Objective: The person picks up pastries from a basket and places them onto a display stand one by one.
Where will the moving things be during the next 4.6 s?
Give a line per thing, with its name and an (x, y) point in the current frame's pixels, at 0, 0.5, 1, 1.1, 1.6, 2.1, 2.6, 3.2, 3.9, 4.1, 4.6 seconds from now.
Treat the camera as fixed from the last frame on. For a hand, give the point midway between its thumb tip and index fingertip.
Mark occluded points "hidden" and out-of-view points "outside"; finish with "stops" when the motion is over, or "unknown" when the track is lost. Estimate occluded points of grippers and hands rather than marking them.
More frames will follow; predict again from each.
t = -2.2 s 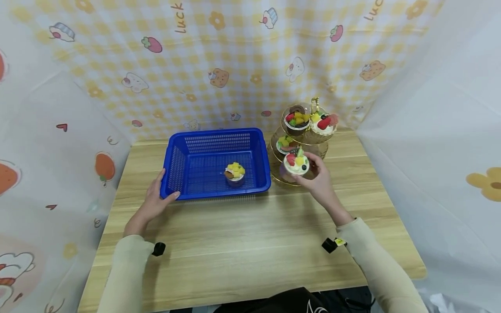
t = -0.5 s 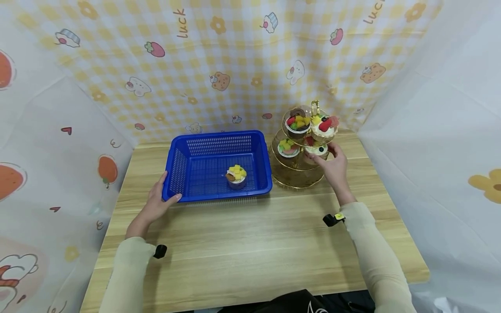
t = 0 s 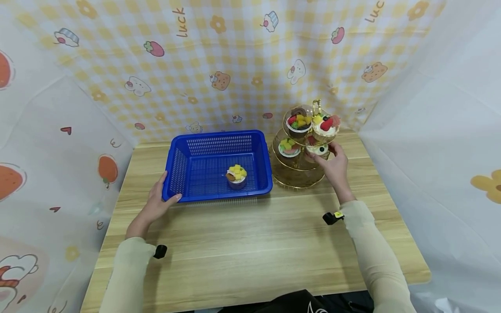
right hand: (317, 147) (316, 149) (319, 153) (321, 157) (313, 177) (284, 175) (250, 166) (232, 165) (228, 173) (230, 176) (230, 178)

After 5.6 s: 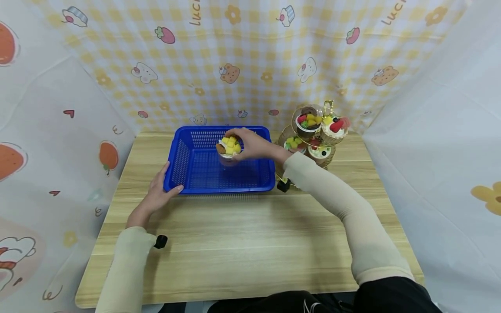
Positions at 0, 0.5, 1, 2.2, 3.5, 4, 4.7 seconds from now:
cupcake with yellow mango topping: (229, 150) (249, 151) (290, 173) (297, 182) (297, 174) (299, 170) (299, 168)
right hand: (224, 148) (249, 144) (292, 169) (299, 180) (297, 174) (297, 170) (296, 167)

